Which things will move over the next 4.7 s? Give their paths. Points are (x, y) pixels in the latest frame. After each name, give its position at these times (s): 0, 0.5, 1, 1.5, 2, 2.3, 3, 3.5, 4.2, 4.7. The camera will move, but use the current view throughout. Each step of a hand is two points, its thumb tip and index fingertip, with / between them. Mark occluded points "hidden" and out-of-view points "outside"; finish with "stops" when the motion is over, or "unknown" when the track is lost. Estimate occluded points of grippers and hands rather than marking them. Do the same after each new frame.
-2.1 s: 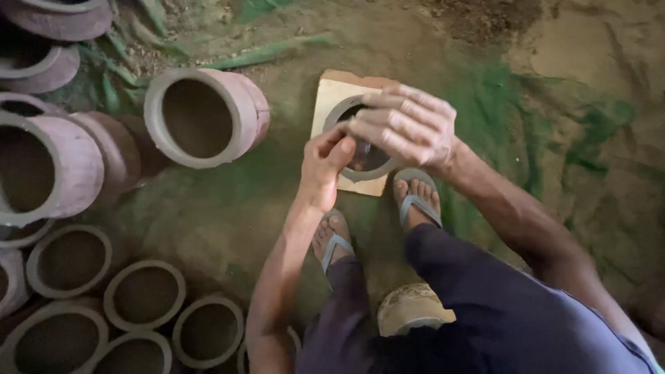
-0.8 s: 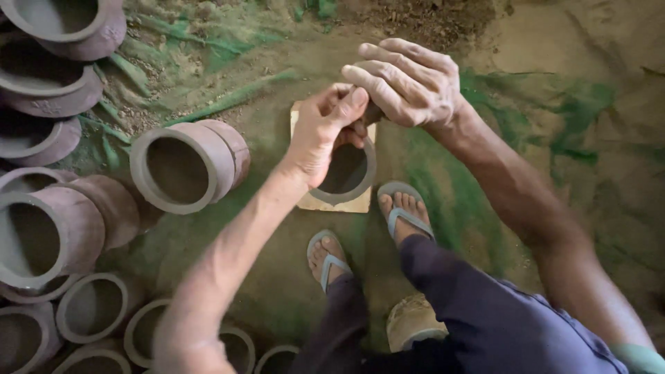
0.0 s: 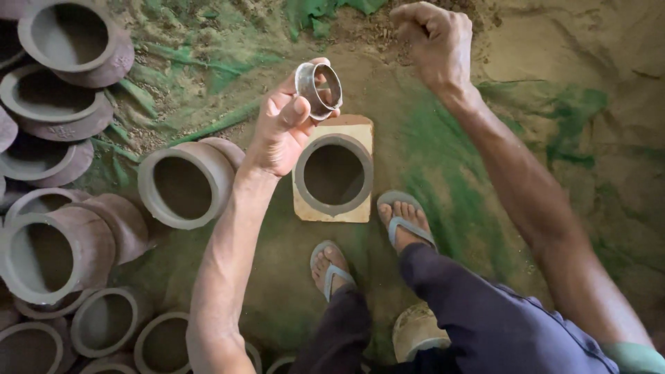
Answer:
small metal ring scraper: (319, 89) (346, 106) (350, 100) (350, 83) (370, 98) (370, 102) (358, 90) (374, 102) (376, 114) (382, 117)
left hand: (299, 105)/(322, 66) (345, 126)/(345, 80) (366, 133)/(336, 69) (356, 117)/(345, 58) (369, 128)/(369, 79) (367, 131)/(368, 83) (364, 125)/(352, 65) (378, 135)/(374, 74) (363, 134)/(381, 95) (363, 137)/(385, 103)
right hand: (404, 27)/(395, 12) (344, 87)/(342, 83) (349, 80)/(352, 71) (388, 55)/(370, 43) (350, 112)/(346, 86) (349, 110)/(355, 86) (397, 43)/(390, 36) (353, 101)/(359, 90) (366, 110)/(350, 99) (363, 120)/(365, 112)

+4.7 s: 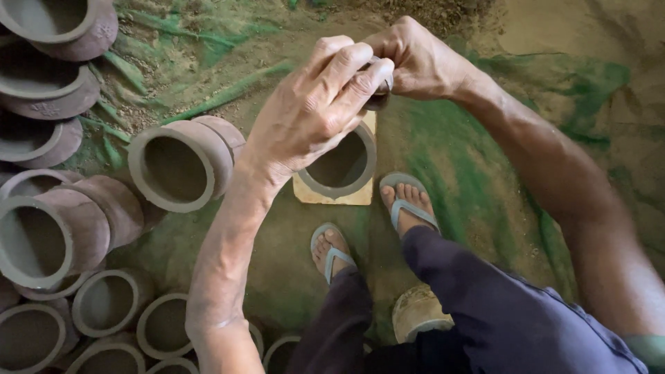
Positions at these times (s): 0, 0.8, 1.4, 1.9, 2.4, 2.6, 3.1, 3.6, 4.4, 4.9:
small metal ring scraper: (379, 83) (371, 70) (307, 40) (314, 35) (333, 60) (337, 60) (344, 63) (356, 54) (355, 75) (342, 66)
left hand: (357, 106)/(382, 65) (346, 93)/(387, 72) (280, 49)/(309, 37) (291, 48)/(312, 26) (294, 57)/(340, 35) (306, 68)/(344, 30) (332, 91)/(349, 26) (363, 92)/(362, 23) (366, 119)/(340, 33) (361, 108)/(324, 13)
right hand: (358, 86)/(361, 77) (357, 85)/(360, 85) (346, 86)/(347, 31) (352, 44)/(359, 26) (356, 81)/(355, 66) (358, 89)/(358, 75) (353, 96)/(362, 81) (372, 67)/(372, 73) (368, 106)/(372, 100) (358, 94)/(361, 87)

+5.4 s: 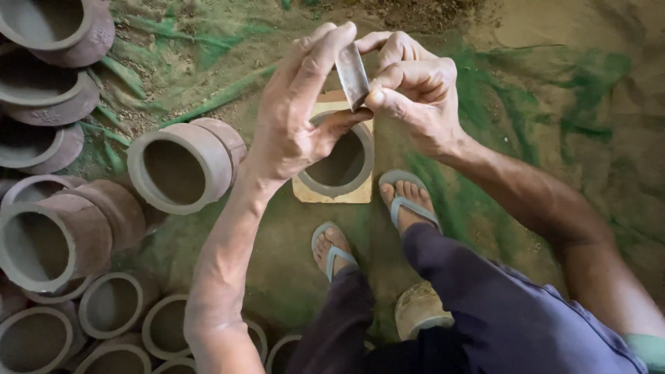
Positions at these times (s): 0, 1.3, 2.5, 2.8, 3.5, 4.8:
small metal ring scraper: (352, 76) (354, 107) (319, 111) (324, 116) (315, 109) (260, 214)
grey clay pot: (334, 156) (334, 156) (334, 156) (334, 156) (334, 156) (305, 165)
left hand: (370, 119)/(338, 37) (355, 124)/(369, 103) (300, 125)/(327, 93) (325, 150)/(327, 92) (320, 138)/(313, 83) (266, 220)/(255, 204)
right hand: (370, 103)/(370, 102) (348, 107)/(363, 115) (348, 131)/(349, 119) (347, 143)/(356, 131) (363, 71)/(358, 70) (332, 228)/(314, 193)

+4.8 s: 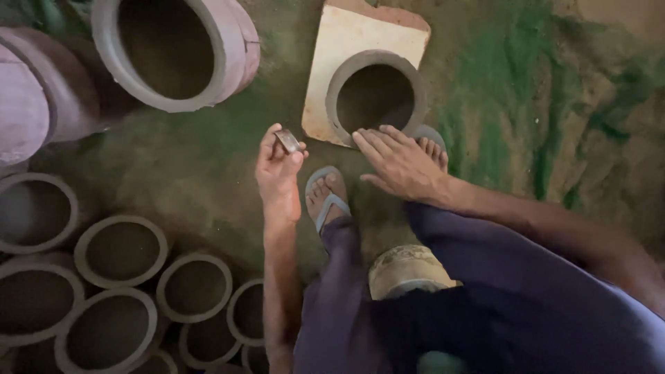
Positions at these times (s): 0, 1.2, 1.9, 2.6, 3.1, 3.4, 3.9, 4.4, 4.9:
small metal ring scraper: (288, 140) (315, 128) (319, 113) (343, 173) (312, 147) (318, 130) (384, 69) (291, 107) (280, 143)
grey clay pot: (375, 100) (374, 117) (373, 116) (374, 113) (360, 113) (366, 112) (368, 120) (363, 130) (371, 96)
left hand: (299, 152)/(280, 125) (329, 138)/(307, 113) (328, 123)/(319, 98) (361, 181)/(334, 156) (318, 154)/(304, 134) (323, 135)/(310, 117) (405, 77)/(389, 61) (290, 114)/(283, 90) (260, 153)/(278, 136)
right hand: (365, 178)/(358, 133) (387, 172)/(366, 143) (367, 164)/(370, 154) (366, 163)/(369, 152) (362, 176)/(359, 151) (353, 163)/(358, 151) (373, 168)/(372, 156) (390, 166)/(379, 153) (374, 137)/(382, 128)

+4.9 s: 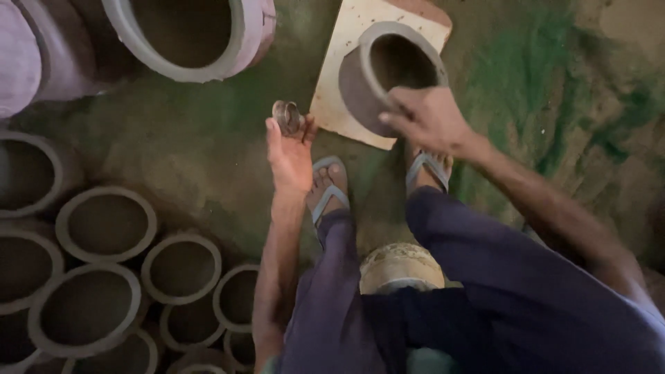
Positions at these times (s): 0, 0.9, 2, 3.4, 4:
small metal ring scraper: (288, 117) (320, 113) (348, 76) (297, 132) (308, 126)
grey clay pot: (393, 75) (397, 92) (401, 90) (396, 93) (394, 97)
left hand: (266, 125)/(286, 109) (306, 113)/(323, 99) (348, 80)/(340, 63) (294, 143)/(294, 124) (303, 135)/(306, 120)
right hand: (388, 120)/(396, 112) (414, 142)/(414, 136) (373, 139)/(380, 132) (371, 162)/(366, 120) (415, 102)/(459, 51)

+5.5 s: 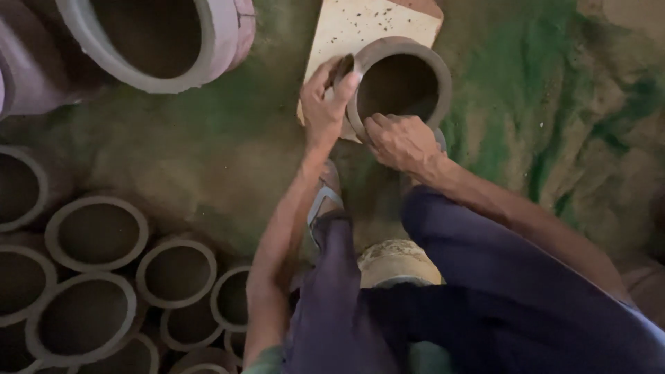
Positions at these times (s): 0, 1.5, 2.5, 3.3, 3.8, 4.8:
small metal ring scraper: (346, 70) (328, 65) hidden (321, 145) (303, 128) (325, 121)
grey clay pot: (398, 90) (394, 97) (395, 92) (399, 90) (378, 117) (384, 106)
left hand: (351, 74)/(343, 58) (327, 71)/(329, 54) unknown
right hand: (366, 138)/(375, 133) (396, 103)/(415, 54) (361, 139)/(375, 134) (372, 140)/(378, 133) (399, 159)/(369, 128) (364, 155)/(371, 150)

